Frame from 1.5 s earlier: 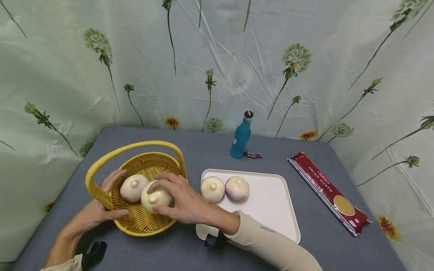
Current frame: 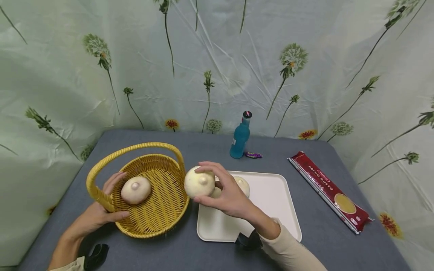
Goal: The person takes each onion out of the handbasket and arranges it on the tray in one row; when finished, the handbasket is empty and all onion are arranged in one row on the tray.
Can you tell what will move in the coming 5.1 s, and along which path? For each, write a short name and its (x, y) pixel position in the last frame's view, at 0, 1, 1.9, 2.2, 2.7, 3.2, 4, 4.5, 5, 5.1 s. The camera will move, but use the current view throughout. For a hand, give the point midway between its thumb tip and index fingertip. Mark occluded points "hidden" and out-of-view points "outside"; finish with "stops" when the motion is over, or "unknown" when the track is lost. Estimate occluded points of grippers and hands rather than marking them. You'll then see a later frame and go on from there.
pale yellowish-white onion: (199, 183) (226, 179) (246, 182) (252, 181) (258, 179) (260, 180) (262, 185) (263, 187) stops
right hand: (192, 186) (220, 182) (241, 185) (246, 183) (254, 180) (256, 181) (256, 186) (257, 188) stops

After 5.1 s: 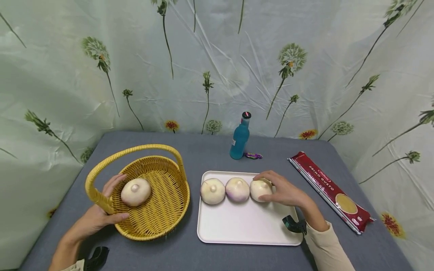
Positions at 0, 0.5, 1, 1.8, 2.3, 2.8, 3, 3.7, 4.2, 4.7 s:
right hand: (255, 191) (255, 190) (255, 189) (242, 184) (222, 184) (199, 192) (190, 195) (161, 196) (146, 195) (130, 193)

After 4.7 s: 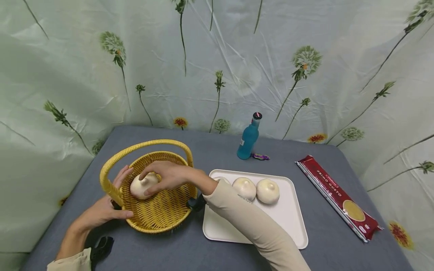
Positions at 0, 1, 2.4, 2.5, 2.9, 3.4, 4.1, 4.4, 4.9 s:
white onion with purple tinge: (144, 186) (146, 188) (153, 185) (154, 186) (159, 192) (165, 195) (176, 198) (191, 197) (220, 192)
right hand: (141, 187) (140, 189) (144, 188) (146, 189) (150, 195) (155, 199) (164, 201) (180, 200) (211, 194)

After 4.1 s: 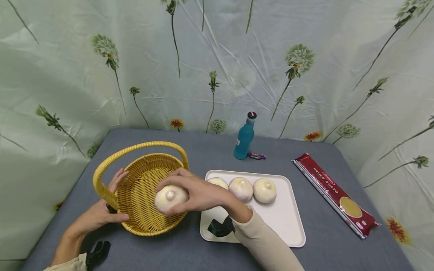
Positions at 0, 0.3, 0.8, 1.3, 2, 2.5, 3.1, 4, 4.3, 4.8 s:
white onion with purple tinge: (172, 199) (186, 198) (216, 193) (240, 187) (265, 187) (284, 182) (295, 183) (291, 190) stops
right hand: (159, 203) (174, 202) (206, 195) (231, 189) (259, 189) (280, 184) (291, 183) (286, 190) stops

